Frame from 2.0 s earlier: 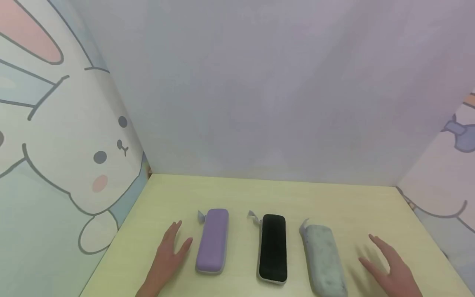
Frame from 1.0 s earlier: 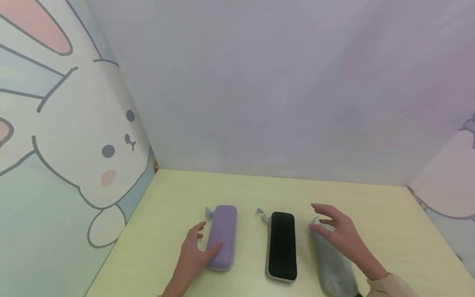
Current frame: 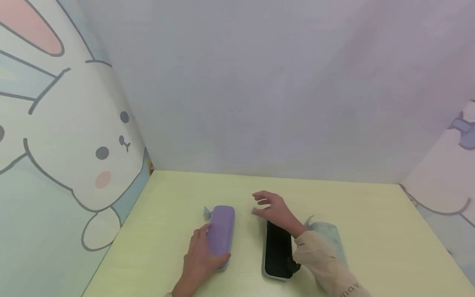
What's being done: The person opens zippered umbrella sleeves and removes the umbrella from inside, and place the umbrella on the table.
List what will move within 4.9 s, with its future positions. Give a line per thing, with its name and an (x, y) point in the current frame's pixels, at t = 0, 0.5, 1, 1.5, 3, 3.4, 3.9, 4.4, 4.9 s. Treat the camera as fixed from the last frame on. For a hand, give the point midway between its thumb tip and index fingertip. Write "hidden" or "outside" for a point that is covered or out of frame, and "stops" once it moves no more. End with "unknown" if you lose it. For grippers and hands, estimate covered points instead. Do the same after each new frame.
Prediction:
left hand: (219, 243) (215, 247) (213, 248) (211, 249) stops
right hand: (253, 206) (245, 208) (237, 211) (235, 215) (240, 226) (244, 224) (249, 226) (251, 230) (251, 230)

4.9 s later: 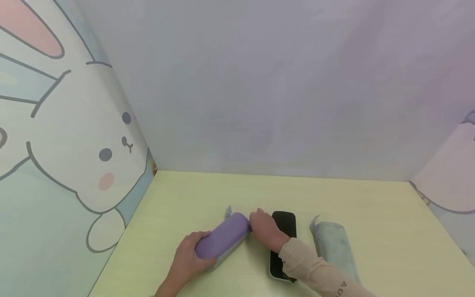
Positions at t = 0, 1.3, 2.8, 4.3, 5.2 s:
purple zippered umbrella case: (222, 239) (227, 239) (230, 242) (231, 247) (233, 247)
left hand: (212, 251) (220, 256) (228, 248) (222, 238) (223, 242)
right hand: (255, 231) (240, 257) (233, 292) (244, 288) (243, 289)

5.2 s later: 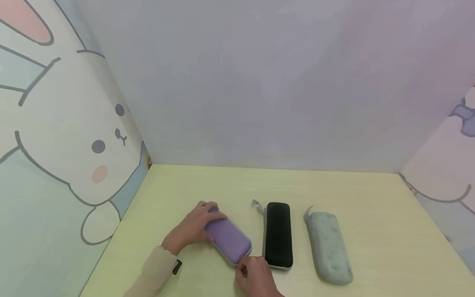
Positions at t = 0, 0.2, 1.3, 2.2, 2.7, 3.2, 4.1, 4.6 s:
left hand: (218, 234) (217, 233) (215, 233) (216, 241) (216, 244) (216, 246) (215, 250) (215, 250)
right hand: (238, 278) (239, 278) (242, 275) (236, 268) (228, 269) (218, 271) (216, 272) (213, 272)

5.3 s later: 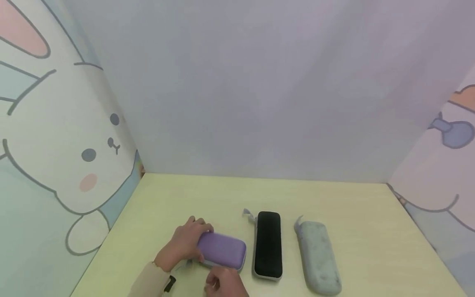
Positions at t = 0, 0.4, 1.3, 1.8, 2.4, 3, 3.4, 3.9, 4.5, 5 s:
purple zippered umbrella case: (220, 250) (219, 250) (219, 258) (215, 255) (197, 258) (198, 256) (200, 254) (204, 249) (199, 248) (199, 248)
folded lilac patterned umbrella: hidden hidden hidden (225, 246) (214, 247) (215, 248) (218, 242) (226, 217) (222, 197) (211, 198)
left hand: (207, 251) (205, 251) (208, 245) (198, 240) (178, 242) (177, 240) (178, 235) (187, 215) (184, 221) (185, 220)
right hand: (204, 292) (215, 287) (235, 257) (227, 261) (213, 261) (214, 258) (218, 247) (231, 222) (227, 201) (213, 195)

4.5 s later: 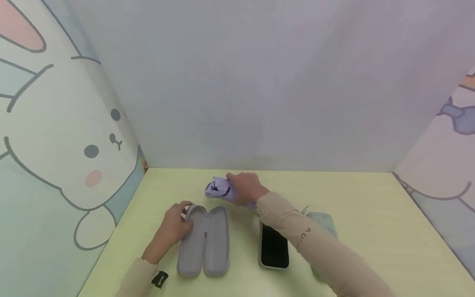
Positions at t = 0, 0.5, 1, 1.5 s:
folded lilac patterned umbrella: (226, 191) (215, 192) stops
right hand: (231, 194) (217, 189) (220, 191) (227, 192)

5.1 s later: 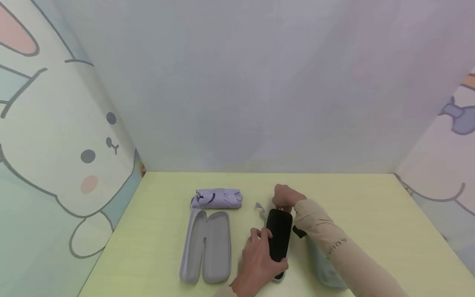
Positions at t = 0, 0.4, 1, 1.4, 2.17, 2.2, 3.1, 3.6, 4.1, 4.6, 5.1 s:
right hand: (279, 207) (280, 210) (283, 212) (292, 213) (297, 221) (297, 221) (298, 226) (299, 233) (300, 237) (299, 248) (302, 262)

